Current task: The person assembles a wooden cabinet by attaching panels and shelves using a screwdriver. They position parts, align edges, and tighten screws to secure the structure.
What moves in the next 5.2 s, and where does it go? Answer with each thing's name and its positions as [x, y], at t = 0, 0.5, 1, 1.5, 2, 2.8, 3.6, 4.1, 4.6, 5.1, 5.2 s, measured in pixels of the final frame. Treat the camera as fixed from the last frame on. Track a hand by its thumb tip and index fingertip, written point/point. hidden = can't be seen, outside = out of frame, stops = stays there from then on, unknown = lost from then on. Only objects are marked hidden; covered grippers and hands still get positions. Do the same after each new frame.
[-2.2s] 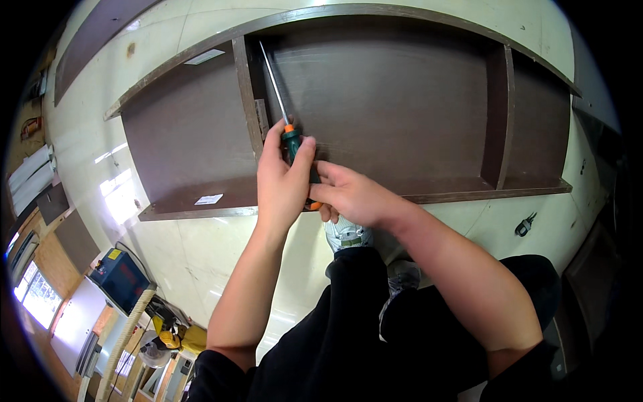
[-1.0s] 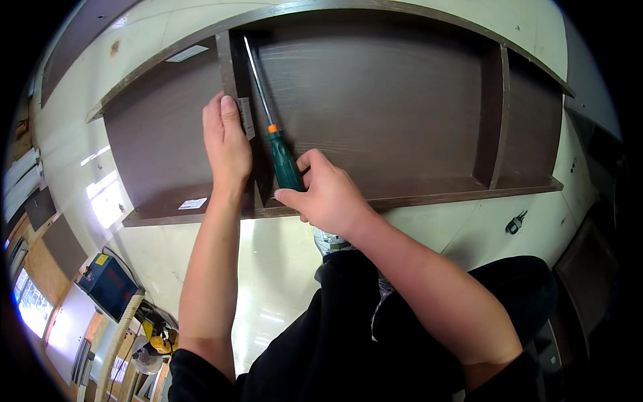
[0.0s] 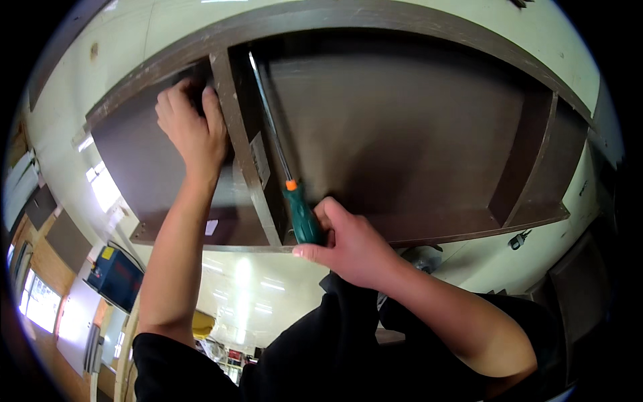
green and orange screwdriver: [291, 186] [463, 163] [323, 107] [273, 135] [297, 185] [292, 179] [276, 169] [280, 150] [295, 147] [278, 160] [272, 166]
small metal cam lock fitting: hidden [299, 99] [299, 99] [240, 97] [202, 100] hidden hidden hidden hidden hidden hidden
left hand: [211, 90]/[198, 81] [218, 87]/[204, 76] [216, 88]/[202, 77] [193, 121]/[227, 110] [199, 109]/[198, 102] [213, 111]/[201, 101] [211, 110]/[200, 101] [213, 106]/[197, 97] [220, 104]/[206, 94] stops
right hand: [301, 252]/[318, 228] [547, 252]/[556, 162] [332, 108]/[324, 88] [278, 140]/[281, 130] [280, 119]/[294, 121] [259, 45]/[276, 58] [259, 44]/[285, 51] [244, 53]/[286, 29] [263, 36]/[297, 43] [232, 29]/[235, 51] [238, 21]/[225, 63]

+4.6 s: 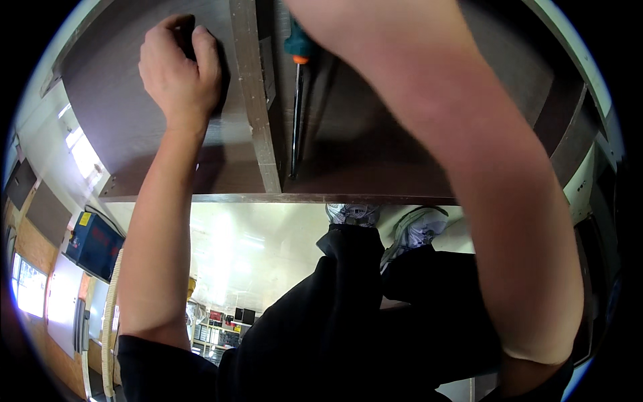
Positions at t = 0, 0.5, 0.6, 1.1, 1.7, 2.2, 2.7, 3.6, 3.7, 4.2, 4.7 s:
green and orange screwdriver: [300, 59] [278, 67] [271, 69] [288, 59] [282, 58] [516, 24] [190, 59] [224, 80] [191, 93] [129, 151] [99, 124]
left hand: [204, 28]/[189, 19] [202, 29]/[184, 21] [202, 29]/[183, 22] [202, 29]/[185, 22] [201, 28]/[186, 19] [200, 39]/[192, 22] [227, 270]/[225, 261] [257, 243]/[282, 241] [227, 231]/[249, 224] [73, 154]/[100, 149] [74, 86]/[100, 89]

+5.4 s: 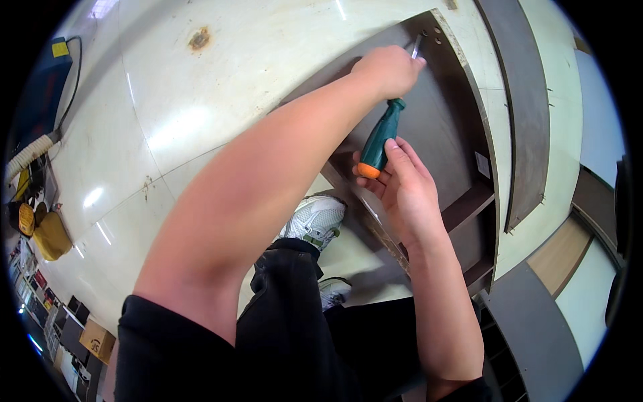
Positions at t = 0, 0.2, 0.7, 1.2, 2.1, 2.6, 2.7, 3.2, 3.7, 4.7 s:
green and orange screwdriver: [396, 105] [401, 123] [440, 141] [436, 119] [480, 158] [483, 290] [475, 301] [448, 336] [457, 348] hidden
left hand: [422, 67]/[405, 80] [432, 83]/[414, 94] [322, 51]/[305, 50] [274, 112]/[277, 109] [263, 111]/[260, 110] [292, 120]/[284, 105] [291, 123]/[279, 114] [265, 96]/[266, 92] [378, 255]/[381, 255] [481, 329]/[481, 309]
right hand: [391, 138]/[372, 139] [386, 142]/[370, 144] [441, 186]/[441, 171] [500, 113]/[486, 115] [544, 113]/[519, 97] [514, 259]/[511, 253] [499, 269]/[497, 265] [472, 314]/[469, 311] [455, 336]/[455, 339] [475, 322]/[479, 319]

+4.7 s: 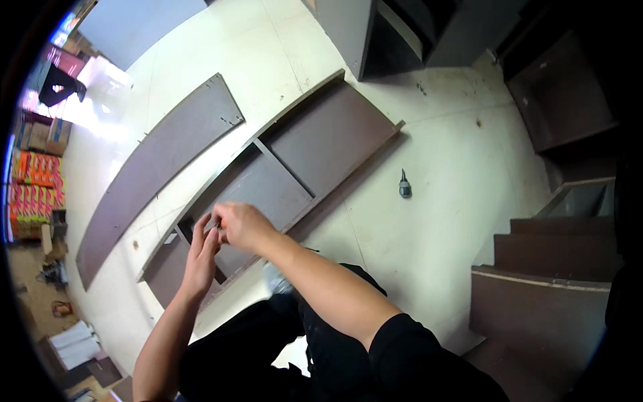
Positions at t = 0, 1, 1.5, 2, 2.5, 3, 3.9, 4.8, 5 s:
green and orange screwdriver: hidden [435, 161] [428, 118] hidden hidden hidden hidden [324, 172] [329, 181]
brown wooden cabinet frame with shelves: [251, 191] [251, 191] [251, 191] [281, 204] [289, 207] [284, 204] [284, 200] [281, 192] [281, 192]
left hand: [217, 227]/[222, 216] [276, 200]/[259, 186] [205, 267]/[185, 265] [211, 262]/[211, 270] [210, 264]/[210, 272] [208, 262]/[208, 270] [205, 265]/[204, 272] [239, 173]/[233, 156] [255, 163]/[249, 155]
right hand: [223, 229]/[226, 218] [424, 133]/[425, 135] [404, 92]/[411, 92] [289, 178]/[304, 177] [299, 186]/[313, 186] [295, 182]/[309, 181] [296, 181]/[307, 181] [296, 137]/[296, 141] [315, 140]/[317, 146]

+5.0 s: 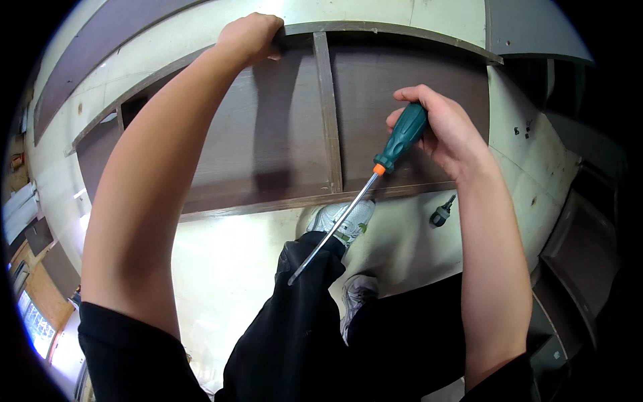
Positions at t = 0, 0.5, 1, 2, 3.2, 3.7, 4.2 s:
green and orange screwdriver: [380, 169] [377, 137] [333, 135] [320, 124] [431, 157] [423, 156] [475, 132]
left hand: [271, 52]/[269, 35] [268, 47]/[270, 33] [264, 46]/[271, 31] [267, 48]/[266, 33] [273, 78]/[270, 60] [284, 102]/[276, 100] [350, 65]/[351, 64]
right hand: [407, 92]/[398, 98] [440, 147]/[419, 152] [362, 175]/[339, 176] [323, 162]/[326, 156] [434, 192]/[425, 176] [431, 187]/[420, 175] [476, 151]/[462, 152]

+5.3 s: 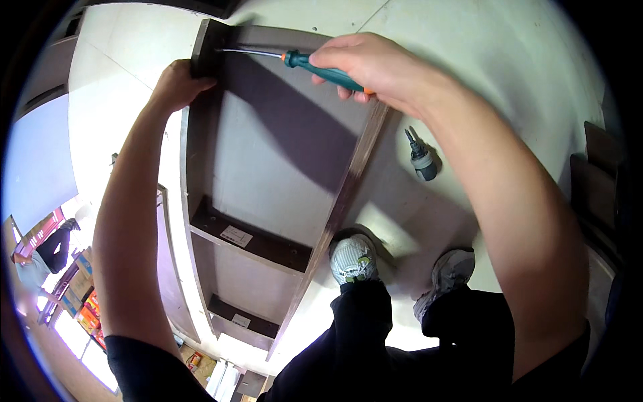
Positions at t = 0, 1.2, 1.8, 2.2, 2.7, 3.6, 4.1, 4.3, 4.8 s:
green and orange screwdriver: [285, 57] [413, 155] [426, 157] [442, 163] [417, 181] [422, 4] outside [223, 35] [274, 35]
left hand: [211, 80]/[197, 80] [212, 80]/[203, 76] [219, 50]/[216, 39] outside [323, 22]/[313, 5] [350, 208]/[344, 197] [363, 197]/[356, 177] stops
right hand: [316, 61]/[319, 71] [376, 159]/[385, 140] [390, 159]/[396, 141] [406, 160]/[408, 152] [382, 181]/[384, 175] [450, 50]/[436, 34] unknown

